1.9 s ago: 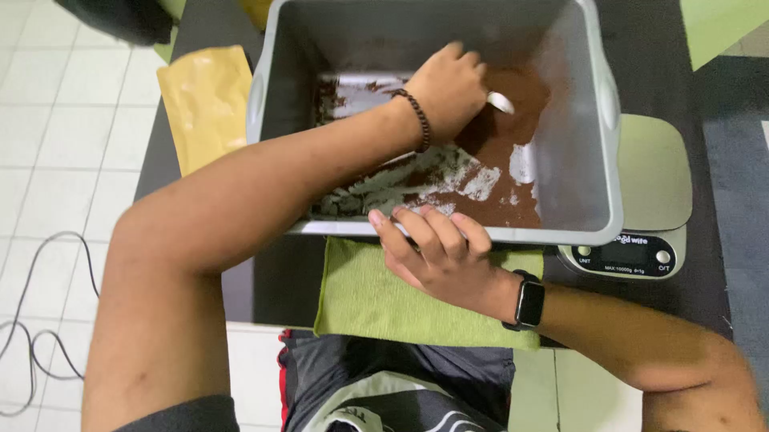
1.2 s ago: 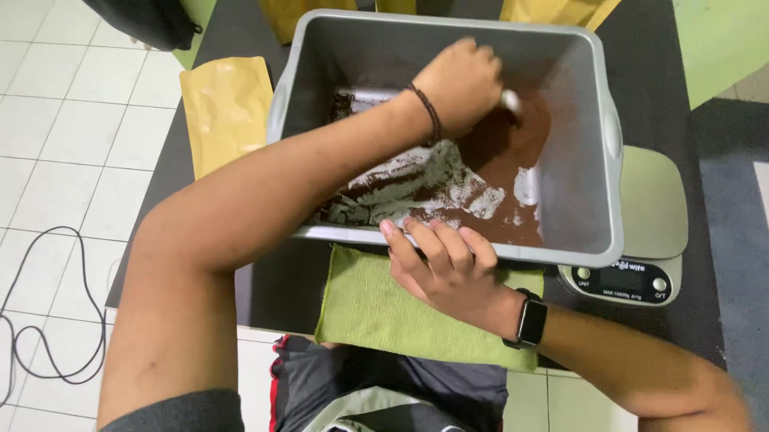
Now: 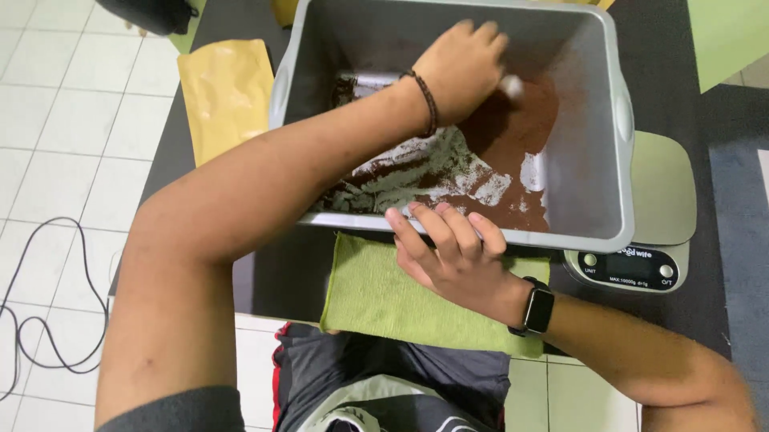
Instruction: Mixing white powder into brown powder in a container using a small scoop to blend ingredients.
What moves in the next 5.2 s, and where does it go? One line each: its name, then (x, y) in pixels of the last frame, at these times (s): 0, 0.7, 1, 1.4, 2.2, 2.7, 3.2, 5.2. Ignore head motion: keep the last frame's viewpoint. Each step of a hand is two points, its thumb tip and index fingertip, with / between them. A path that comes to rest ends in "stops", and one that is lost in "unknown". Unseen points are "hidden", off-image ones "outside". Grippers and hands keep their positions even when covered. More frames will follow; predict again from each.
small white plastic scoop: (511, 85) (493, 91) (518, 86) (506, 106) (502, 104) (515, 81) (503, 86) hidden
left hand: (497, 78)/(487, 77) (473, 89)/(472, 81) (485, 87)/(489, 75) (481, 107)/(477, 98) (483, 98)/(478, 97) (491, 80)/(486, 82) (505, 116)/(498, 114) unknown
right hand: (397, 236)/(394, 210) (396, 235)/(391, 211) (400, 233)/(395, 213) (398, 233)/(395, 213) (389, 291)/(398, 243) (387, 265)/(390, 226) (405, 241)/(398, 222) (406, 242)/(397, 223)

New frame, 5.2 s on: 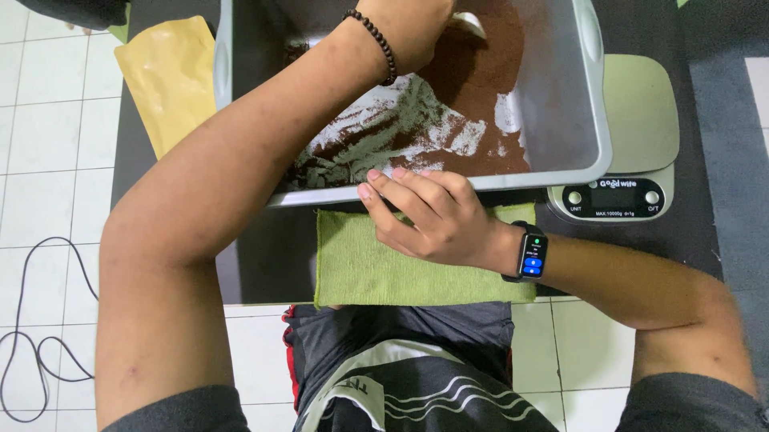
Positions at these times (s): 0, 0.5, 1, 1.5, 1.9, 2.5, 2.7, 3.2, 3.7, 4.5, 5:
small white plastic scoop: hidden (474, 89) (496, 66) (495, 12) (484, 28) (464, 27) (457, 27) (488, 18) (498, 6) (483, 11) (473, 14)
right hand: (379, 213)/(366, 194) (367, 217)/(362, 190) stops

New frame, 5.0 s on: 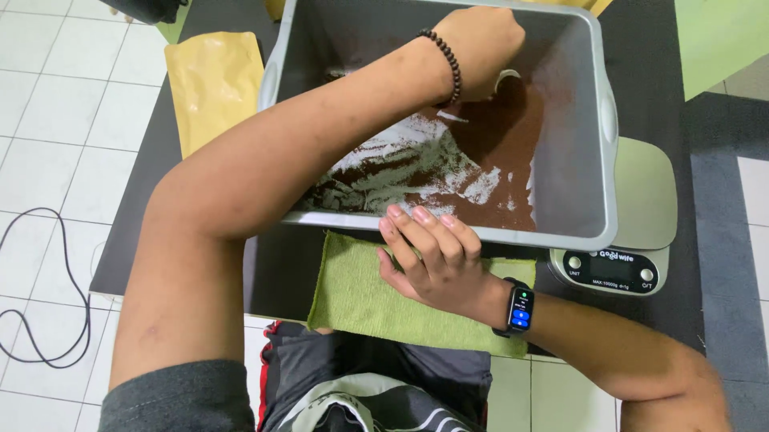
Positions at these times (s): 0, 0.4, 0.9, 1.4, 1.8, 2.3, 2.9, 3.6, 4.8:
small white plastic scoop: (506, 79) (525, 115) (520, 79) (479, 71) (503, 102) (525, 83) hidden hidden (520, 89)
left hand: (493, 77)/(491, 64) (506, 102)/(505, 96) (500, 73)/(496, 76) (475, 71)/(473, 48) (490, 88)/(488, 79) (505, 77)/(504, 77) (478, 44)/(479, 51) (462, 49)/(456, 53) (496, 80)/(488, 90)

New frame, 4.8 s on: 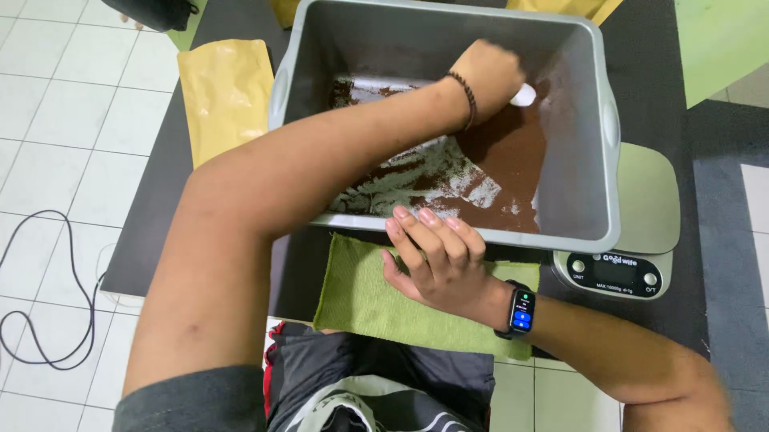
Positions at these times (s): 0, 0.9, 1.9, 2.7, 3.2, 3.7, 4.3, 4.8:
small white plastic scoop: (523, 95) (481, 96) (463, 100) (526, 89) (521, 145) (535, 148) (529, 119) (531, 98)
left hand: (499, 86)/(492, 96) (478, 89)/(481, 66) (461, 70)/(459, 51) (503, 88)/(504, 78) (523, 121)/(510, 113) (527, 129)/(518, 128) (523, 106)/(509, 102) (519, 87)/(507, 88)

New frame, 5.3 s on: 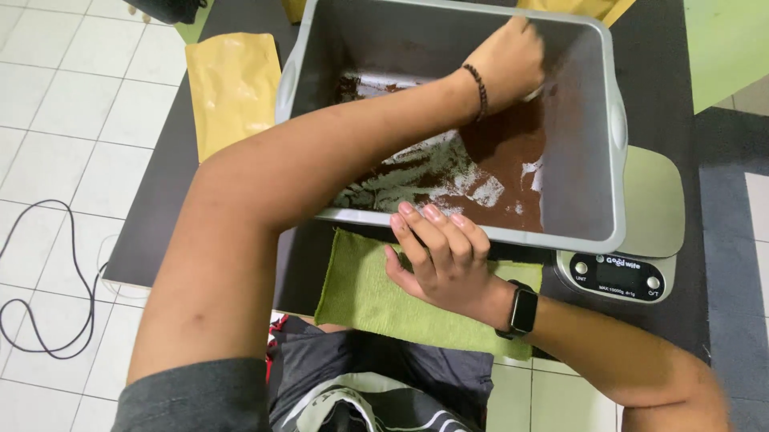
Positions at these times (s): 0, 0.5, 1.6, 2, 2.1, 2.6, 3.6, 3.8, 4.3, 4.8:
small white plastic scoop: (532, 94) (510, 80) (508, 88) (526, 102) (523, 137) (531, 116) hidden hidden hidden hidden
left hand: (526, 83)/(504, 78) (503, 58)/(505, 62) (510, 84)/(503, 68) (517, 94)/(511, 87) (519, 108)/(511, 111) (524, 99)/(515, 98) (520, 82)/(515, 78) (521, 79)/(514, 79) (526, 58)/(517, 54) (480, 48)/(473, 60)
right hand: (387, 244)/(395, 220) (387, 244)/(396, 219) (386, 245)/(394, 218) (386, 245)/(394, 219) (386, 245)/(395, 219) (387, 244)/(397, 219) (549, 82)/(575, 54) (545, 78)/(570, 45) (556, 69)/(558, 83) (408, 217)/(414, 164)

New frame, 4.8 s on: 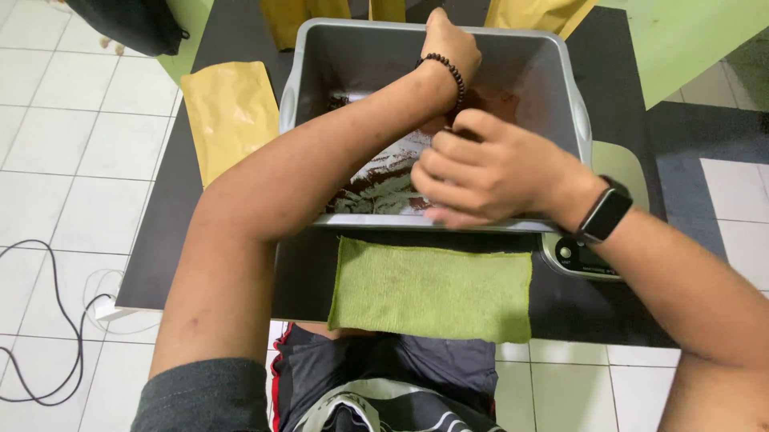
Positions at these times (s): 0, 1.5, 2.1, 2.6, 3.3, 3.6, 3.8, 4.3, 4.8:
small white plastic scoop: hidden (494, 117) (504, 134) (504, 131) (501, 105) (475, 110) (492, 104) (517, 106) (511, 95)
left hand: (461, 64)/(456, 74) (483, 91)/(487, 99) (501, 118)/(498, 117) (506, 117)/(494, 109) (498, 96)/(480, 84) (477, 105)/(467, 85) (484, 102)/(481, 87) (511, 106)/(498, 94) (499, 96)/(486, 87)
right hand: (424, 217)/(424, 169) (397, 238)/(399, 205) stops

